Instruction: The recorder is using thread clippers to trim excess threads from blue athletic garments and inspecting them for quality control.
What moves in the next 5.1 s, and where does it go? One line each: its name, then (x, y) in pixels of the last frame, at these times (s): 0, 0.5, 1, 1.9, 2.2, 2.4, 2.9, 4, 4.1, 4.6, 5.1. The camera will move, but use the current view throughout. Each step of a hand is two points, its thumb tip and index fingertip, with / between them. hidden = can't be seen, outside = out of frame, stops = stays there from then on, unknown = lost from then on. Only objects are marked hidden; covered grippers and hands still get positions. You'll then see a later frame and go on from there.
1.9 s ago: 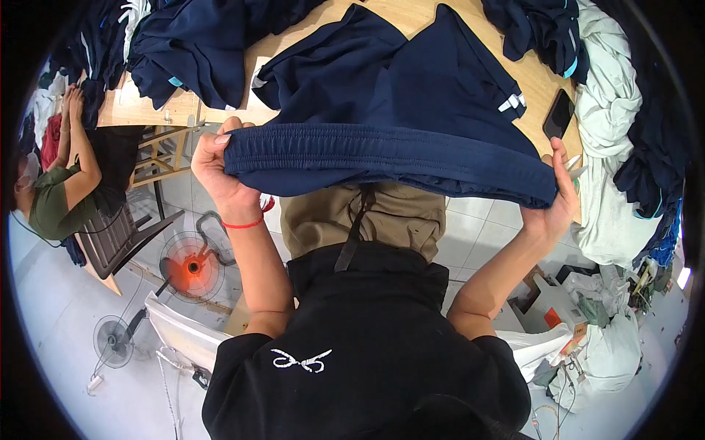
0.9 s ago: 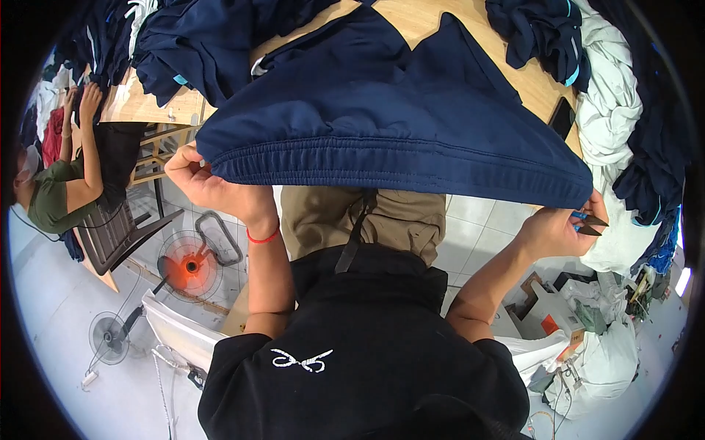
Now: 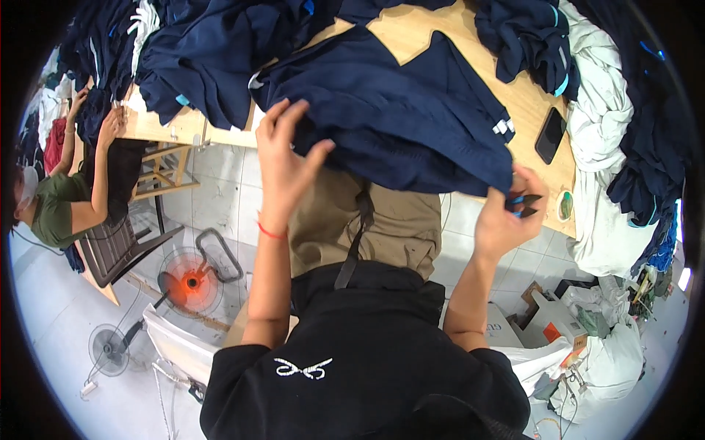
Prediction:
navy shorts with white stripes: (391, 115) (386, 114) (367, 110) (364, 118) (361, 113) (365, 116) (370, 122) (415, 103) (414, 103) (384, 113) (387, 116)
blue thread clippers: (522, 205) (530, 217) (509, 156) (512, 132) stops
white fabric strip: hidden hidden hidden hidden hidden (133, 44) (143, 43) (412, 154) (398, 144) (441, 118) (374, 155)
left hand: (325, 145)/(306, 106) (422, 175)/(434, 149) (164, 179)/(149, 154) (184, 68)/(183, 65) (135, 61)/(132, 53) (136, 58)/(140, 50) (148, 53)/(148, 47) (382, 177)/(390, 150) (365, 162)/(374, 134) (356, 147)/(362, 110) (325, 111)/(339, 100)
right hand: (498, 172)/(516, 165) (501, 182)/(521, 178) (503, 156)/(518, 144) (408, 110)/(414, 108) (409, 111)/(417, 106) (413, 116)/(422, 112) (414, 123)/(426, 117) (393, 164)/(410, 105) (390, 165)/(393, 126) (473, 122)/(452, 119) (398, 178)/(390, 161)

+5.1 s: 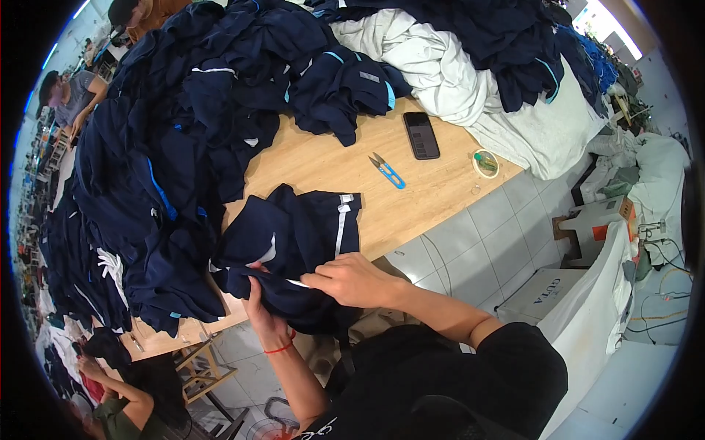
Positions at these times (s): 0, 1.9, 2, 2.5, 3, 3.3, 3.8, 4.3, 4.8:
navy shorts with white stripes: (292, 251) (286, 247) (280, 251) (274, 261) (274, 268) (278, 265) (270, 271) stops
white fabric strip: (297, 283) (309, 280) (312, 276) (313, 304) (325, 306) (318, 300) (304, 314) (324, 301) (306, 344)
left hand: (254, 277)/(258, 263) (304, 294)/(300, 286) (306, 295)/(301, 286) (307, 302)/(312, 306) (311, 308)/(306, 313) (280, 301)/(297, 314) (259, 319)/(273, 337) (308, 331)/(302, 315) (314, 326)/(319, 325)
right hand: (324, 284)/(309, 279) (310, 274)/(311, 275) (310, 276)/(313, 279) (316, 313)/(313, 300) (335, 303)/(353, 300) (345, 282)/(359, 287) (349, 261)/(373, 268) (335, 303)/(341, 298) (326, 366)/(308, 373)

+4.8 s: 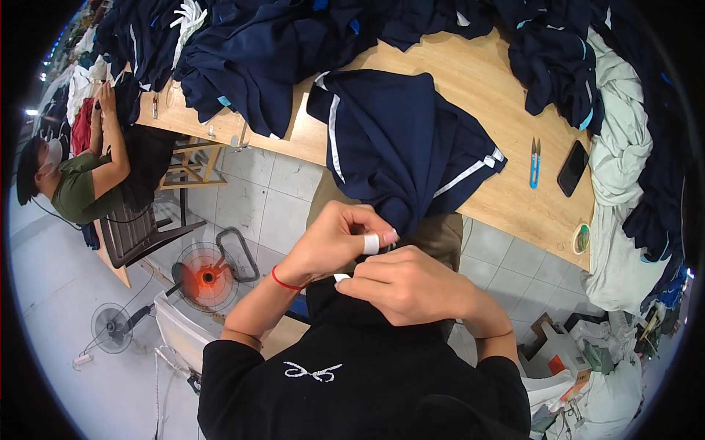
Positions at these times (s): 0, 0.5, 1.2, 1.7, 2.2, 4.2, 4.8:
navy shorts with white stripes: (402, 143) (392, 137) (402, 131) (399, 137) (403, 142) (52, 325) hidden
white fabric strip: (369, 246) (378, 209) (370, 183) (366, 185) (385, 201) hidden hidden
left hand: (389, 233)/(393, 235) (384, 225)/(377, 220) (375, 206)/(378, 195) (371, 196)/(374, 200) (364, 204)/(356, 202) (62, 317)/(60, 338) (287, 142)/(288, 136)
right hand: (371, 285)/(352, 282) (369, 177)/(359, 164) (378, 159)/(380, 148) (392, 200)/(392, 171) (409, 203)/(409, 198) (345, 203)/(327, 177) (398, 183)/(394, 161)

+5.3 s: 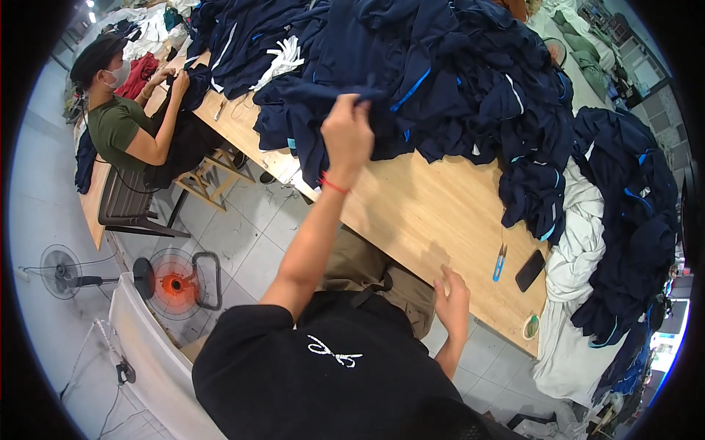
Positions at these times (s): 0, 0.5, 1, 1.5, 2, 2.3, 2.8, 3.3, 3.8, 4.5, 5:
navy shorts with white stripes: (358, 115) (431, 229) (420, 226) (425, 229) (409, 235) (409, 243) (403, 247) (404, 248) (402, 260) (403, 265) (407, 266)
left hand: (366, 109)/(363, 104) (379, 275)/(385, 252) (383, 219)/(381, 211) (431, 218)/(428, 193) (335, 263)/(342, 253) (439, 201)/(424, 191) (352, 227)/(354, 214) (370, 230)/(379, 215) (323, 197)/(335, 199) (319, 198)/(315, 208) (314, 194)/(320, 199)
right hand: (437, 279)/(444, 266) (453, 275)/(468, 267) (484, 294)/(490, 285) (471, 274)/(474, 268) (473, 283)/(473, 280) (443, 260)/(453, 259) (467, 287)/(473, 282) (470, 285)/(472, 277) (497, 294)/(494, 279) (509, 302)/(508, 289) (508, 301)/(508, 286)

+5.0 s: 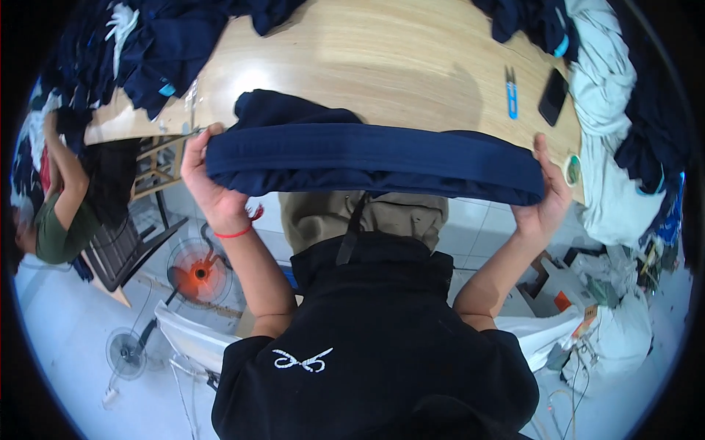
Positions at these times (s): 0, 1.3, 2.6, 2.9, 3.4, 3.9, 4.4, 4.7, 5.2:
navy shorts with white stripes: (372, 154) (375, 127) (357, 137) (358, 145) (363, 139) (365, 137) (360, 125) (362, 125) (364, 140)
left hand: (204, 130)/(213, 132) (190, 133)/(246, 90) (294, 112)/(331, 103) (318, 176)/(337, 135) (337, 192)/(366, 130) (357, 180)/(353, 127) (310, 119)/(317, 98) (314, 116)/(312, 104) (366, 177)/(351, 162)
right hand: (546, 160)/(539, 135) (548, 156)/(542, 136) (439, 142)/(439, 126) (376, 151)/(371, 141) (381, 165)/(380, 146) (394, 153)/(402, 153) (385, 156)/(392, 124) (383, 135)/(375, 122) (365, 122)/(367, 113)

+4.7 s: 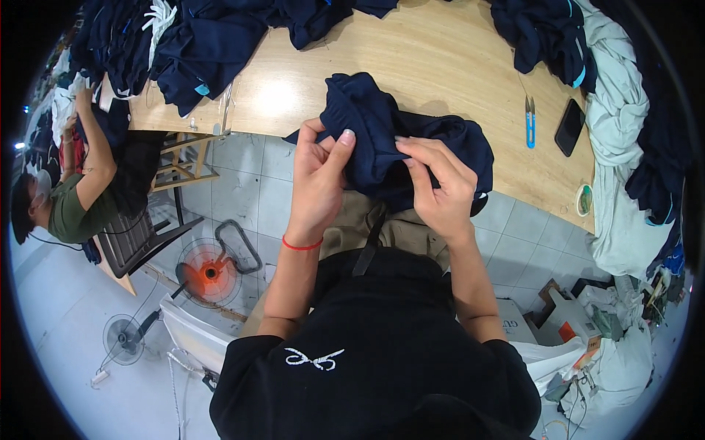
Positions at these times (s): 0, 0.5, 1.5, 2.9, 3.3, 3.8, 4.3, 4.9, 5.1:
navy shorts with white stripes: (391, 145) (391, 159) (396, 153) (379, 148) (390, 145) (368, 148) (368, 148) (366, 152) (384, 148)
left hand: (347, 133)/(345, 121) (390, 194)/(377, 179) (357, 172)/(362, 168) (343, 213)/(372, 144) (357, 195)/(368, 148) (360, 200)/(358, 151) (361, 182)/(359, 147) (374, 181)/(362, 146) (376, 169)/(364, 140)
right hand: (410, 156)/(403, 144) (394, 143)/(397, 135) (436, 149)/(451, 137) (451, 170)/(449, 177) (479, 166)/(476, 173) (434, 177)/(439, 170) (423, 186)/(428, 177) (412, 218)/(416, 222) (487, 142)/(492, 128)

